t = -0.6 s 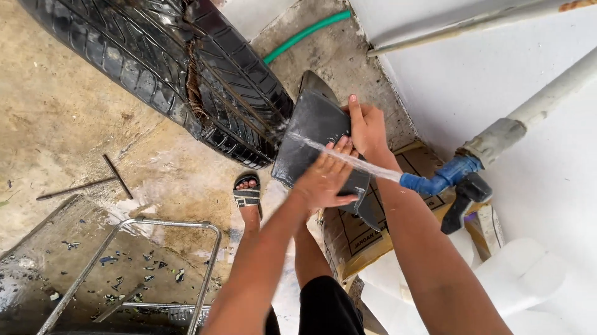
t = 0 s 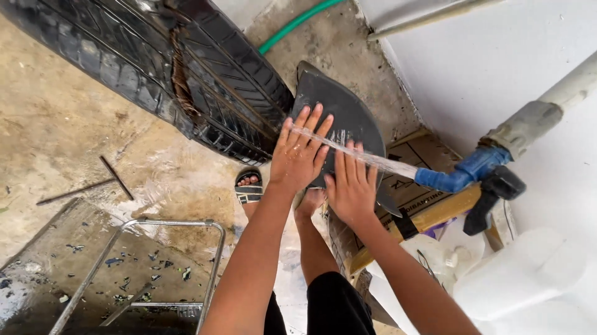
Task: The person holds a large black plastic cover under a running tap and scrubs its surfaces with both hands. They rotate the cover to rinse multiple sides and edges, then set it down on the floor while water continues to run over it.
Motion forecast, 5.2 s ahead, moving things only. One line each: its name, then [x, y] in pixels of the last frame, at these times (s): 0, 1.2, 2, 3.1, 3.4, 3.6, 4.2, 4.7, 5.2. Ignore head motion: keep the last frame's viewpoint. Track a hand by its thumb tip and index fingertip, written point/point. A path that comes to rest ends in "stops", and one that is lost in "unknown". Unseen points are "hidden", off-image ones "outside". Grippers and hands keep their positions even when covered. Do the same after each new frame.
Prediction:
large black plastic cover: [340, 140] [337, 137] [334, 146] [332, 166] [339, 182] [343, 182] [338, 182] [368, 169] [378, 123]
left hand: [329, 146]/[335, 117] [287, 160]/[293, 164] [297, 179]/[280, 168] [320, 143]/[291, 125] [320, 108]/[316, 134] [348, 140]/[330, 165] [322, 165]/[320, 182] [379, 163]/[362, 160] [405, 175]/[353, 137]
right hand: [328, 175]/[338, 149] [283, 123]/[298, 84] [372, 184]/[393, 156] [327, 174]/[369, 144] [343, 205]/[383, 169] [350, 220]/[387, 188] [368, 233]/[378, 212] [445, 216]/[406, 208] [433, 214]/[420, 186]

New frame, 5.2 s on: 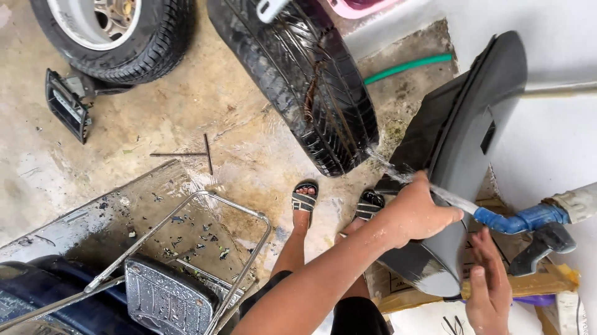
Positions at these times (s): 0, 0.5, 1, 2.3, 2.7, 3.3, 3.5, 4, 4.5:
large black plastic cover: [448, 167] [441, 143] [447, 147] [433, 182] [386, 173] [389, 161] [392, 153] [409, 163] [407, 176]
black tap handle: [555, 238] [555, 238] [555, 238] [555, 238] [555, 238] [555, 238] [555, 238] [551, 241] [564, 258]
left hand: [460, 211]/[421, 172] [423, 179]/[413, 160] [384, 220]/[382, 177] [344, 279]/[355, 223] [278, 222]/[295, 193] [292, 215]/[302, 179] [305, 216]/[311, 176] [330, 225]/[341, 188] [349, 224]/[360, 193]
right hand: [479, 264]/[473, 238] [435, 163]/[433, 119] [380, 226]/[376, 150] [388, 305]/[383, 221] [464, 170]/[491, 134] [425, 251]/[450, 215] [487, 133]/[509, 117] [513, 262]/[545, 271] [552, 283]/[577, 262]

